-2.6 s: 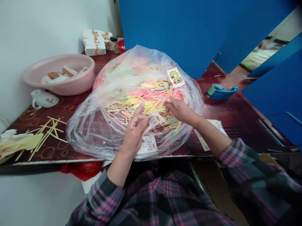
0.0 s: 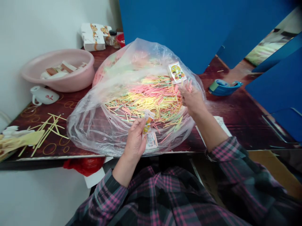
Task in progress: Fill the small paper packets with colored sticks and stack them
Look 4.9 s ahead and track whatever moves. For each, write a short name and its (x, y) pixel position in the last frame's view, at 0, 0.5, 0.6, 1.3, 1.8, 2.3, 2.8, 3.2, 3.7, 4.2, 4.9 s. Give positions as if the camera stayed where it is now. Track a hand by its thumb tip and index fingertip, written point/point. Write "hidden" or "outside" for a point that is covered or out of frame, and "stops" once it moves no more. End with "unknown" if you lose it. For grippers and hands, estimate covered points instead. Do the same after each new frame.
small printed paper packet: (147, 123) (165, 133) (166, 134) (169, 143) (156, 129) (156, 127) (158, 129) (160, 130) (163, 135) (163, 135) (161, 132)
bunch of colored sticks: hidden (170, 116) (170, 118) (166, 128) (168, 122) (182, 116) (168, 134) (184, 125) (176, 123) (180, 127) (174, 126)
left hand: (148, 119)/(147, 121) (162, 130)/(161, 134) (163, 131)/(161, 135) (176, 142)/(167, 142) (156, 122)/(159, 121) (153, 126)/(150, 127) (156, 129)/(157, 130) (156, 128)/(153, 129) (161, 131)/(157, 131) (162, 130)/(158, 132) (160, 129)/(156, 130)

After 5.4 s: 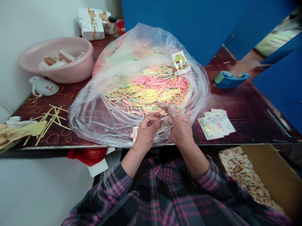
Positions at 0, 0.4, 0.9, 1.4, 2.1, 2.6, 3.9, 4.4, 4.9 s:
small printed paper packet: (164, 126) (166, 126) (164, 128) (162, 113) (164, 115) (162, 116) (211, 126) stops
small printed paper packet: (135, 133) (135, 133) (135, 133) (135, 133) (135, 133) (135, 133) (151, 132) (153, 119) (160, 121)
left hand: (163, 121)/(158, 123) (166, 121)/(164, 122) (168, 122)/(163, 123) (161, 112)/(156, 107) (158, 111)/(153, 116) (165, 120)/(160, 115) (148, 126)/(149, 126) (154, 120)/(149, 112) (160, 117)/(159, 121)
right hand: (171, 106)/(161, 108) (167, 107)/(158, 112) (167, 110)/(169, 96) (161, 111)/(163, 99) (169, 111)/(172, 116) (164, 115)/(166, 120) (156, 123)/(157, 129) (157, 119)/(156, 119) (161, 114)/(169, 126)

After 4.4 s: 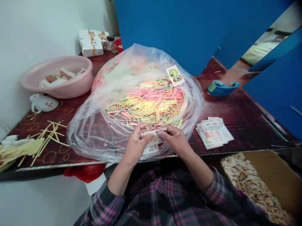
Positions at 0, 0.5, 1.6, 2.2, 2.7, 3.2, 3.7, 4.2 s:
small printed paper packet: (152, 134) (160, 135) (163, 132) (157, 130) (156, 130) (158, 135) stops
bunch of colored sticks: hidden hidden hidden (181, 92) (175, 118) (169, 123) (168, 124) (164, 128)
left hand: (154, 134)/(149, 125) (159, 130)/(159, 134) (157, 129)/(157, 134) (152, 128)/(151, 130) (151, 128)/(150, 130) (155, 131)/(155, 133) stops
right hand: (157, 132)/(156, 132) (160, 128)/(169, 139) (179, 94)/(178, 95) (178, 92)/(181, 98) (176, 110)/(181, 118) (170, 115)/(175, 126) (171, 115)/(175, 125) (165, 124)/(166, 130)

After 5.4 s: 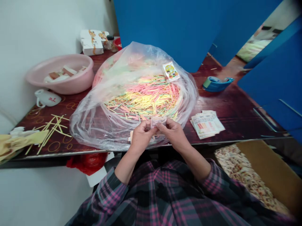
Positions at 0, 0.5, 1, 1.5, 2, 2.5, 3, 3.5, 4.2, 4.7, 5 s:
small printed paper packet: (158, 124) (200, 123) (190, 124) stops
small printed paper packet: hidden (147, 135) (147, 136) (143, 130) (140, 132) (144, 129) (140, 131) (150, 127) (151, 131) (152, 129) (152, 128)
left hand: (159, 128)/(155, 126) (142, 133)/(143, 131) (142, 132)/(142, 133) (142, 129)/(141, 129) (133, 124)/(135, 126) (143, 127)/(142, 129) (133, 121)/(136, 122) (150, 128)/(150, 124) (151, 127)/(151, 129) (148, 127)/(149, 130) (148, 127)/(149, 129)
right hand: (156, 125)/(156, 125) (199, 121)/(198, 119) (157, 127)/(155, 130) (148, 130)/(148, 133) (148, 134)/(146, 123) (148, 128)/(153, 134) (149, 131)/(150, 129) (155, 125)/(154, 129) (154, 123)/(159, 134) (168, 97)/(167, 97) (167, 98)/(166, 98)

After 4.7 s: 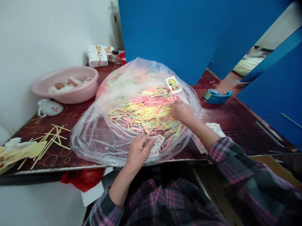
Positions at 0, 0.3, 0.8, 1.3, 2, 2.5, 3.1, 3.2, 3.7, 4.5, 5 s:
small printed paper packet: (157, 143) (158, 142) (157, 141) (153, 138) (155, 125) (152, 124) (156, 132) (157, 132) (159, 133) (157, 132) (155, 129)
bunch of colored sticks: hidden hidden hidden (172, 100) (163, 118) (168, 116) (174, 114) (176, 114) (173, 120) (168, 123) hidden
left hand: (153, 141)/(154, 144) (153, 140)/(154, 143) (152, 140)/(153, 143) (151, 138)/(150, 141) (154, 121)/(157, 120) (150, 122)/(151, 122) (156, 131)/(150, 131) (156, 132)/(150, 131) (157, 132)/(151, 131) (156, 130)/(151, 131) (155, 125)/(149, 126)
right hand: (172, 109)/(170, 109) (171, 109)/(170, 109) (169, 109)/(170, 109) (170, 101)/(169, 105) (157, 118)/(156, 118) unknown

